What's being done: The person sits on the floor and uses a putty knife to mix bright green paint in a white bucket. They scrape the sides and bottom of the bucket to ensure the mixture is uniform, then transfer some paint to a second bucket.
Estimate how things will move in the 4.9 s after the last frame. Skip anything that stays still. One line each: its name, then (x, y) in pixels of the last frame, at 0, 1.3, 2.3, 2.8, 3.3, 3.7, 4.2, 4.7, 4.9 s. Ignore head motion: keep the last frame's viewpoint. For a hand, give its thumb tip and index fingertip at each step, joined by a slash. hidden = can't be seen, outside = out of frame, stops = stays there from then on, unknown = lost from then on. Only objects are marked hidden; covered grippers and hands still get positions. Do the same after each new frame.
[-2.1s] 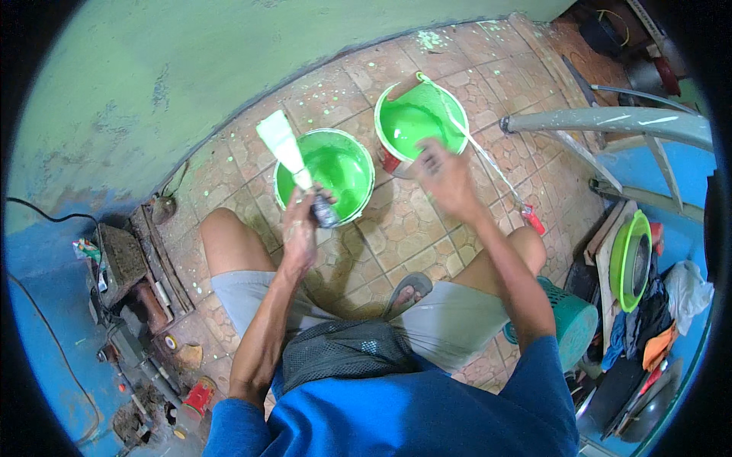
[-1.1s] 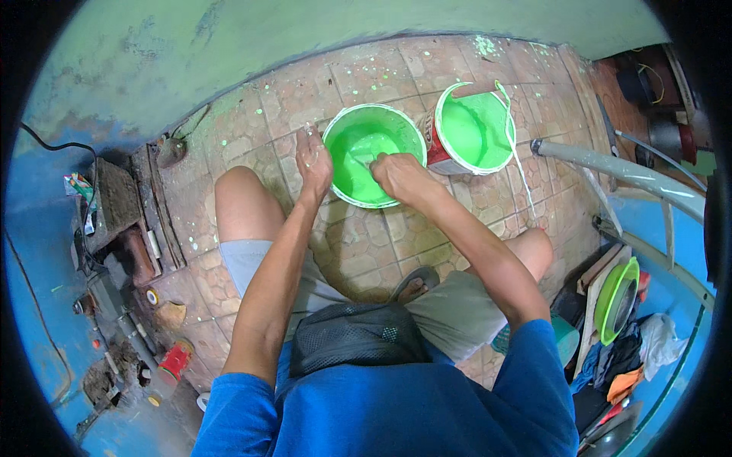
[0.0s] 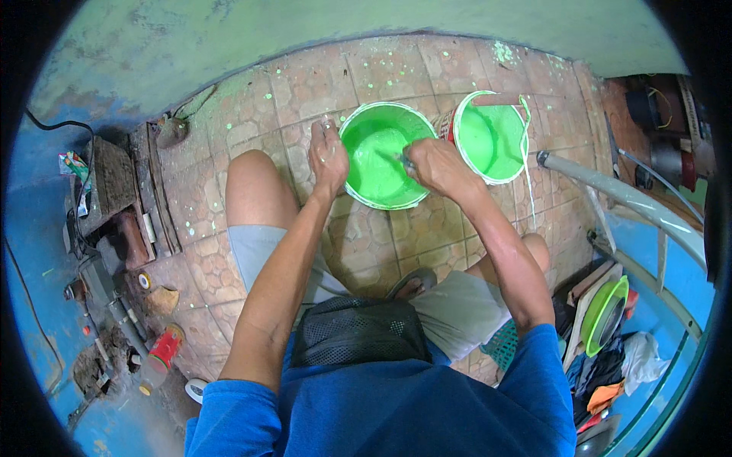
putty knife with dark handle: (399, 158) (394, 187) hidden hidden (380, 142) (376, 172) (375, 161) (374, 160) (382, 147)
white bucket of green paint: (388, 155) (390, 155) (392, 158) (394, 159) (391, 164) (393, 166) (408, 168) stops
left hand: (327, 121)/(329, 128) (328, 121)/(329, 128) (332, 116)/(333, 131) (341, 114)/(330, 117) (354, 126)/(342, 123) (363, 125)/(347, 124) (375, 118)/(354, 126) (372, 119)/(355, 124) (378, 120)/(360, 125)
right hand: (411, 166)/(417, 162) (407, 184)/(412, 180) (391, 145)/(395, 144) (402, 147)/(403, 146) (396, 151)/(404, 144) (391, 185)/(398, 184) (388, 182)/(389, 176) (388, 176)/(390, 168) (392, 173)/(392, 165)

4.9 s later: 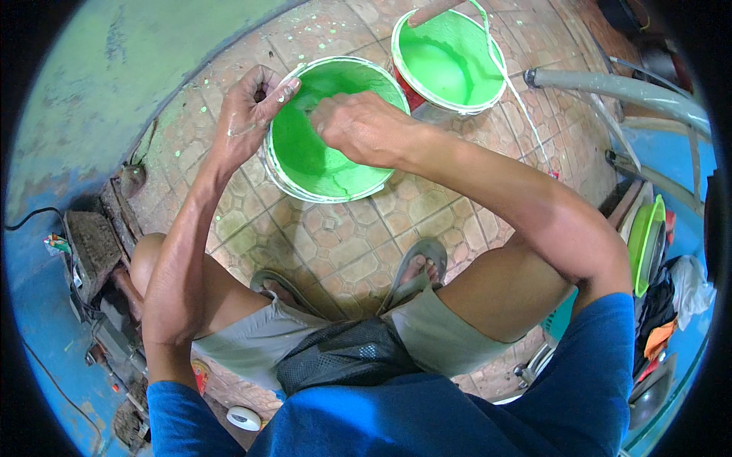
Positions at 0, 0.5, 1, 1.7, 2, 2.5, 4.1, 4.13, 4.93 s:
putty knife with dark handle: (309, 113) (332, 160) (338, 100) (323, 139) (343, 117) (317, 156) (346, 93) (347, 100) (332, 104)
right hand: (331, 139)/(331, 130) (351, 174)/(351, 166) (357, 116)/(364, 116) (336, 148)/(348, 133) (349, 131)/(364, 117) (319, 166)/(339, 154) (355, 107)/(373, 102) (355, 112)/(374, 106) (336, 118)/(354, 111)

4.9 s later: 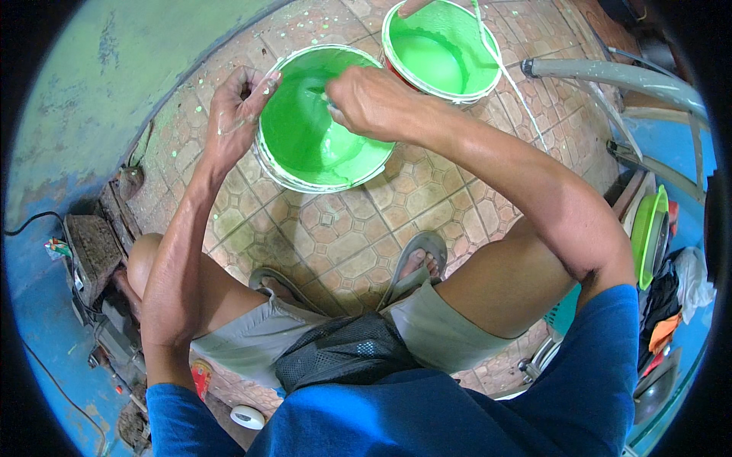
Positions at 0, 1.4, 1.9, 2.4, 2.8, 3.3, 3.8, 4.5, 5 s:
putty knife with dark handle: (326, 97) (307, 115) (319, 94) (326, 146) (306, 131) (317, 136) (311, 140) (312, 151) (331, 163)
white bucket of green paint: (326, 118) (330, 117) (325, 116) (326, 115) (324, 115) (314, 114) (311, 121) (319, 123) (323, 139)
left hand: (275, 76)/(266, 93) (277, 76)/(266, 93) (271, 75)/(262, 91) (270, 75)/(262, 92) (269, 75)/(260, 92) (257, 80)/(250, 100) (251, 100)/(246, 119) (265, 81)/(280, 88) (259, 121)/(269, 118)
right hand: (331, 111)/(349, 104) (323, 128)/(325, 122) (332, 105)/(340, 95) (332, 152)/(348, 143) (312, 140)/(332, 128) (321, 146)/(336, 133) (317, 141)/(323, 131) (325, 165)/(331, 165) (343, 176)/(351, 176)

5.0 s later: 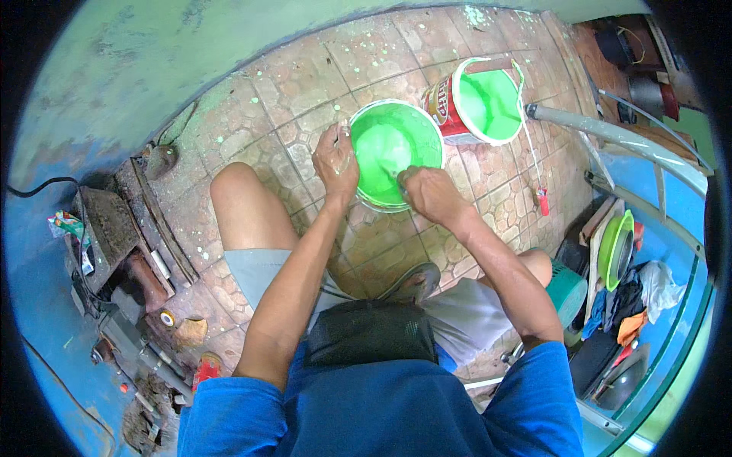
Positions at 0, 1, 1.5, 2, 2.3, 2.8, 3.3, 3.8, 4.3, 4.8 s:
putty knife with dark handle: (397, 175) (408, 164) (407, 157) (385, 182) (395, 155) (389, 163) (378, 157) (409, 176) (404, 167) (394, 147)
left hand: (341, 129)/(345, 127) (343, 138)/(345, 143) stops
right hand: (407, 186)/(411, 187) (406, 179)/(416, 178) (409, 160)/(415, 162) (386, 188)/(394, 181) (396, 161)/(407, 159) (396, 170)/(398, 171) (386, 171)/(386, 170) (418, 174)/(423, 178) (408, 171)/(412, 176) (399, 160)/(400, 157)

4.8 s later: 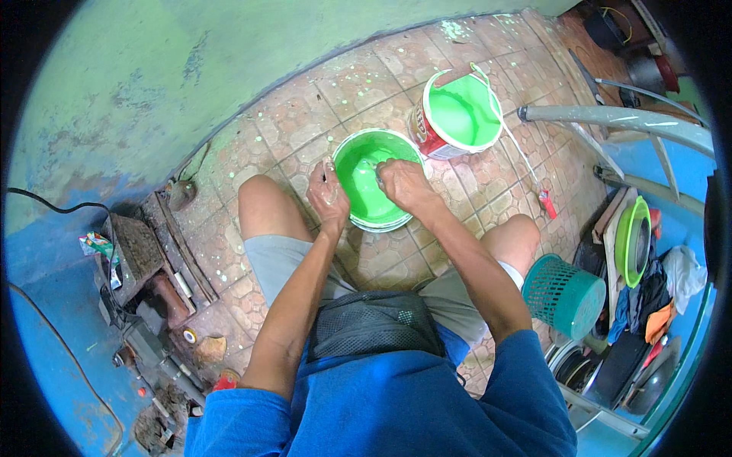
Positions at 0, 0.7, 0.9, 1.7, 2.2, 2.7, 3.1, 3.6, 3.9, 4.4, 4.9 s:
putty knife with dark handle: (377, 168) (388, 159) (388, 192) hidden hidden hidden hidden hidden (369, 180) (379, 185) (364, 198)
white bucket of green paint: (377, 179) (379, 179) (375, 180) (375, 178) (381, 175) (381, 156) (384, 165) (377, 170) (366, 170) (377, 178) (379, 178)
left hand: (328, 161)/(335, 169) (329, 161)/(335, 169) (326, 162)/(331, 169) (333, 168)/(330, 163) (349, 168)/(340, 157) (352, 157)/(337, 144) (348, 156)/(344, 150) (332, 158)/(334, 159) (327, 159)/(332, 158) (328, 160)/(334, 162) (328, 159)/(335, 163)
right hand: (383, 179)/(385, 177) (394, 169)/(396, 172) (394, 187)/(396, 190) (379, 201)/(384, 201) (379, 194)/(386, 190) (375, 169)/(381, 165) (388, 176)/(395, 174) (379, 181)/(385, 176) (374, 188)/(379, 189) (386, 192)/(391, 191) (372, 206)/(374, 202)

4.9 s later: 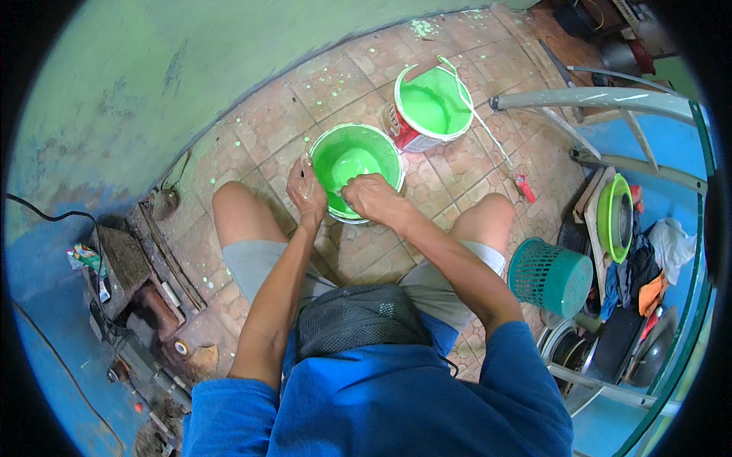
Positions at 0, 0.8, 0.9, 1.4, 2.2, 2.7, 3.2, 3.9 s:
putty knife with dark handle: (342, 193) (367, 190) (363, 197) (362, 170) (344, 181) (372, 168) (365, 198) (368, 166)
right hand: (351, 200)/(352, 197) (371, 187)/(376, 187) (367, 196)/(373, 193) (366, 173)/(375, 169) (352, 184)/(357, 186) (381, 167)/(385, 169) (370, 198)/(380, 193) (376, 170)/(381, 173)

